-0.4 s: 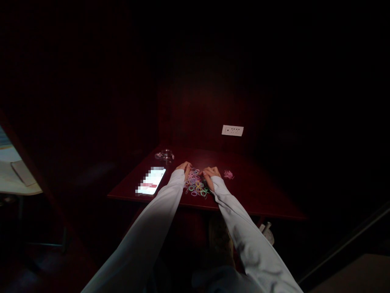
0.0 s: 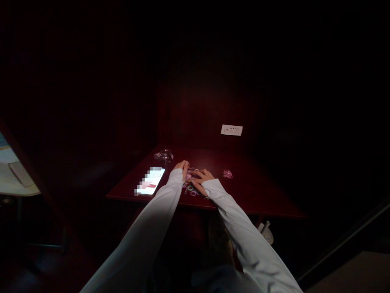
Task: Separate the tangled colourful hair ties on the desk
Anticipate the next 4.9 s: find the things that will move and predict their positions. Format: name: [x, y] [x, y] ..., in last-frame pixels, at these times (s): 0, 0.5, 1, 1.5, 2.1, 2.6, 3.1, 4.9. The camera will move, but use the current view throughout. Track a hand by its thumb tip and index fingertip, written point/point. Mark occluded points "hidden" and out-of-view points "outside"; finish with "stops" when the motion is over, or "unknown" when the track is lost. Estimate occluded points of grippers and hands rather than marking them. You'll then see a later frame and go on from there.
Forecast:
left hand: [185, 162]/[190, 167] [188, 166]/[190, 168] [189, 170]/[191, 169] [190, 167]/[191, 169] [192, 169]/[192, 170] [194, 179]/[196, 171] [193, 176]/[195, 174] [193, 169]/[195, 168]
right hand: [192, 181]/[187, 182] [199, 172]/[195, 176] [199, 174]/[196, 172] [196, 184]/[195, 171] [200, 177]/[198, 173] [203, 171]/[203, 170] [204, 169]/[204, 170] [209, 165]/[203, 167]

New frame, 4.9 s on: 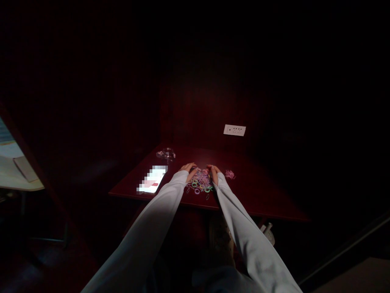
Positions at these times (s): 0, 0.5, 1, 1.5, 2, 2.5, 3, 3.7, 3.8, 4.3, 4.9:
right hand: [211, 165]/[206, 167] [220, 164]/[219, 179] [207, 176]/[216, 189] [219, 167]/[219, 183] [230, 164]/[227, 177] [222, 162]/[223, 178] [237, 163]/[234, 173] [222, 172]/[225, 178] [218, 174]/[223, 180] [219, 172]/[220, 179] [208, 173]/[209, 179]

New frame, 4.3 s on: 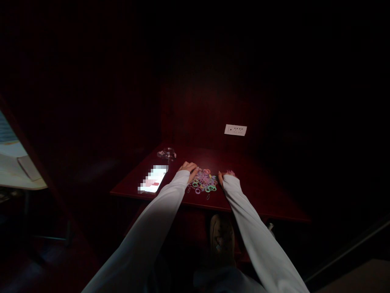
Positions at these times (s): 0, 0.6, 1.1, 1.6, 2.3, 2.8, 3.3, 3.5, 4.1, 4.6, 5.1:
left hand: [196, 168]/[198, 171] [197, 168]/[196, 172] [201, 178]/[202, 175] [201, 176]/[201, 176] [200, 173]/[201, 173] [199, 173]/[201, 172] [198, 172]/[200, 172] [198, 172]/[200, 172] [196, 168]/[197, 170] [196, 167]/[195, 164] unknown
right hand: [219, 172]/[221, 179] [209, 173]/[209, 179] [209, 172]/[207, 178] [209, 171]/[207, 178] [204, 175]/[205, 176] [206, 172]/[207, 175] [231, 172]/[232, 174] [235, 170]/[234, 172] [221, 172]/[221, 168] [210, 172]/[207, 172] [215, 166]/[208, 172]

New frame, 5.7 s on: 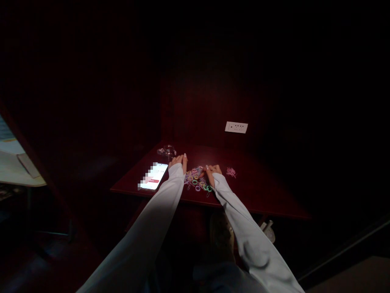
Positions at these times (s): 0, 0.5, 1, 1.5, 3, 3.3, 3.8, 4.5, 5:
left hand: [183, 156]/[186, 162] [183, 156]/[186, 161] [183, 155]/[186, 162] [185, 158]/[186, 163] [195, 167]/[196, 168] [195, 167]/[196, 168] [196, 167]/[196, 168] [202, 173]/[203, 173] [201, 170]/[203, 172]

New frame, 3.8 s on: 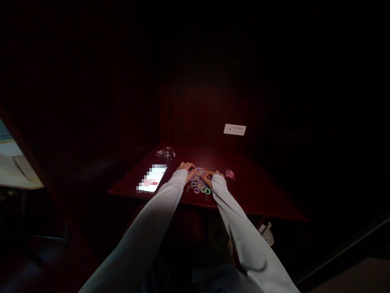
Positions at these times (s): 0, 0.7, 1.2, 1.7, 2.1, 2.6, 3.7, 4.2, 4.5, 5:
left hand: [194, 169]/[195, 170] [201, 175]/[202, 175] [200, 173]/[201, 174] [199, 172]/[201, 174] [199, 172]/[200, 173] [198, 171]/[199, 173] [195, 168]/[196, 170] [200, 176]/[202, 175] [199, 176]/[200, 176] [195, 174]/[199, 174]
right hand: [200, 174]/[204, 180] [203, 165]/[206, 177] [209, 164]/[206, 175] [204, 167]/[206, 178] [204, 167]/[206, 178] [213, 163]/[212, 175] unknown

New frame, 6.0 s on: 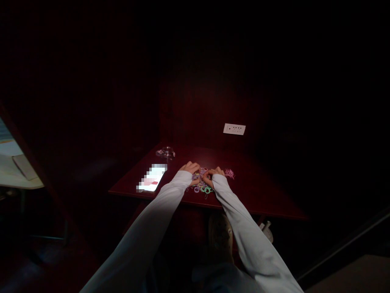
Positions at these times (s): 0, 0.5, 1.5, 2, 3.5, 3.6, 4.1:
left hand: [198, 178]/[199, 174] [197, 175]/[199, 173] [199, 171]/[199, 173] [197, 169]/[199, 171] stops

